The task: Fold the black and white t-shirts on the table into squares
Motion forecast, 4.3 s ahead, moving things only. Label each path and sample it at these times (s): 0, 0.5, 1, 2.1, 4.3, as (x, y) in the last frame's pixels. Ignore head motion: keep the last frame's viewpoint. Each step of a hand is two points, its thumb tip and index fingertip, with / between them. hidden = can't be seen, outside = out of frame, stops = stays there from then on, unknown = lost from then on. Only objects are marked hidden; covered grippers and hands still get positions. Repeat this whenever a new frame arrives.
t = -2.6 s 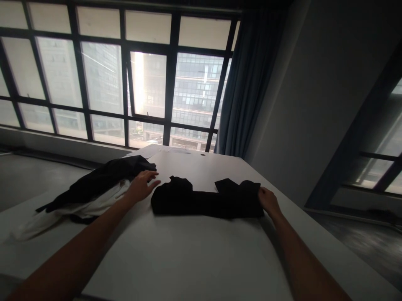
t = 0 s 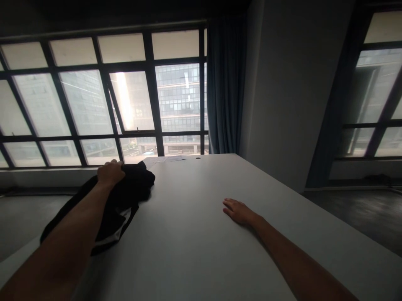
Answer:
black t-shirt with pink lettering: (119, 196) (170, 175) (204, 218) (200, 235) (212, 207)
left hand: (123, 171)/(122, 167) (176, 141)/(177, 143) (200, 211)/(200, 208) (194, 213)/(192, 198) (193, 204)/(189, 191)
right hand: (223, 209)/(222, 202) (213, 218)/(207, 207) (222, 201)/(220, 199) (236, 204)/(235, 194) (262, 202)/(271, 206)

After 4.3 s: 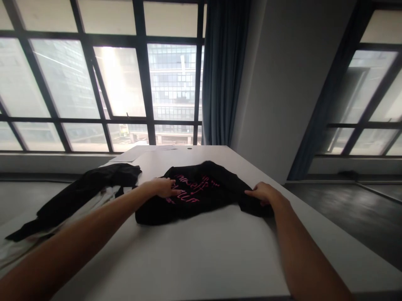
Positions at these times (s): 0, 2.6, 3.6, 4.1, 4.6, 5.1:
black t-shirt with pink lettering: (198, 194) (179, 199) (183, 201) (181, 195) (184, 193) (185, 188)
left hand: (179, 191)/(176, 179) (94, 183)/(111, 184) (129, 181)/(129, 183) (148, 164)/(144, 160) (154, 179)/(151, 174) (155, 182)/(155, 178)

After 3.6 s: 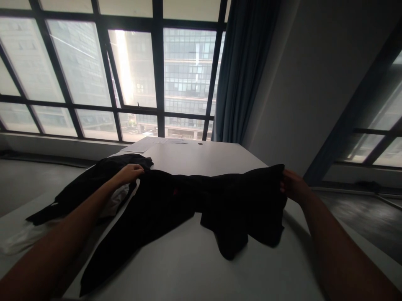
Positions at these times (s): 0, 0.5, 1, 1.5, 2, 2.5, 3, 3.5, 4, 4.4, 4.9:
black t-shirt with pink lettering: (198, 199) (195, 192) (196, 190) (198, 185) (200, 186) (204, 190) (201, 202) (200, 201) (200, 201) (197, 206) (196, 200)
left hand: (144, 174)/(143, 175) (162, 157)/(157, 153) (167, 172)/(162, 167) (168, 176)/(167, 172) (157, 207)/(159, 198) (146, 210)/(146, 207) (152, 198)/(154, 184) (154, 204)/(152, 187) (153, 208)/(152, 189) (170, 171)/(167, 169) (174, 168)/(168, 160)

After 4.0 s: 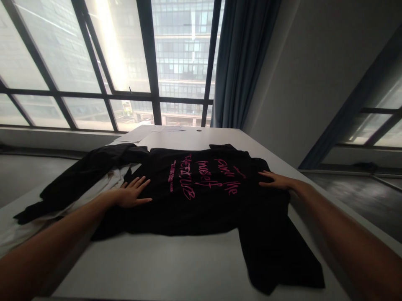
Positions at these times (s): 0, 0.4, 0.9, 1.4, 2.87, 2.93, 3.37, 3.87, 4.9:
black t-shirt with pink lettering: (200, 191) (196, 195) (196, 189) (195, 185) (201, 180) (201, 180) (202, 179) (203, 182) (202, 168)
left hand: (150, 200)/(149, 180) (166, 161)/(164, 158) (171, 157)/(165, 150) (172, 150)/(167, 145) (114, 214)/(132, 201) (111, 213)/(130, 201) (120, 205)/(127, 204) unknown
right hand: (259, 185)/(258, 173) (233, 158)/(235, 153) (213, 154)/(219, 148) (212, 150)/(217, 143) unknown

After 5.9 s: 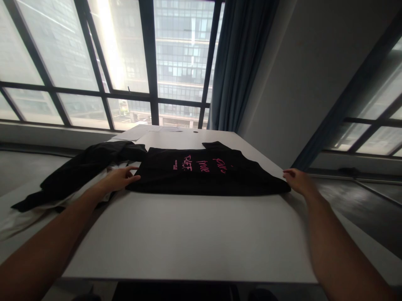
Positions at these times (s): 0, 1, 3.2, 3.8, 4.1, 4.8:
right hand: (278, 176)/(277, 173) (262, 175)/(262, 177) unknown

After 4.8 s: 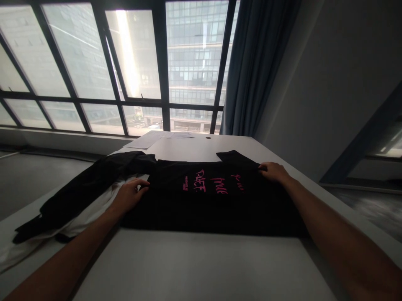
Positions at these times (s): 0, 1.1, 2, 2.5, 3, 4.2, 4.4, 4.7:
black t-shirt with pink lettering: (212, 197) (204, 204) (212, 199) (217, 199) (218, 203) (220, 203) (219, 203) (215, 203)
left hand: (148, 189)/(150, 186) (162, 205)/(167, 190) (170, 173)/(174, 170) (167, 167)/(171, 165) (157, 170)/(161, 171) (146, 182)/(154, 181) (166, 185)/(168, 180) (165, 193)/(168, 182)
right hand: (260, 174)/(257, 171) (231, 160)/(229, 155) (271, 187)/(256, 177) (290, 172)/(287, 167) (284, 200)/(270, 191) (295, 201)/(299, 201) (271, 190)/(268, 184) (269, 213)/(265, 192)

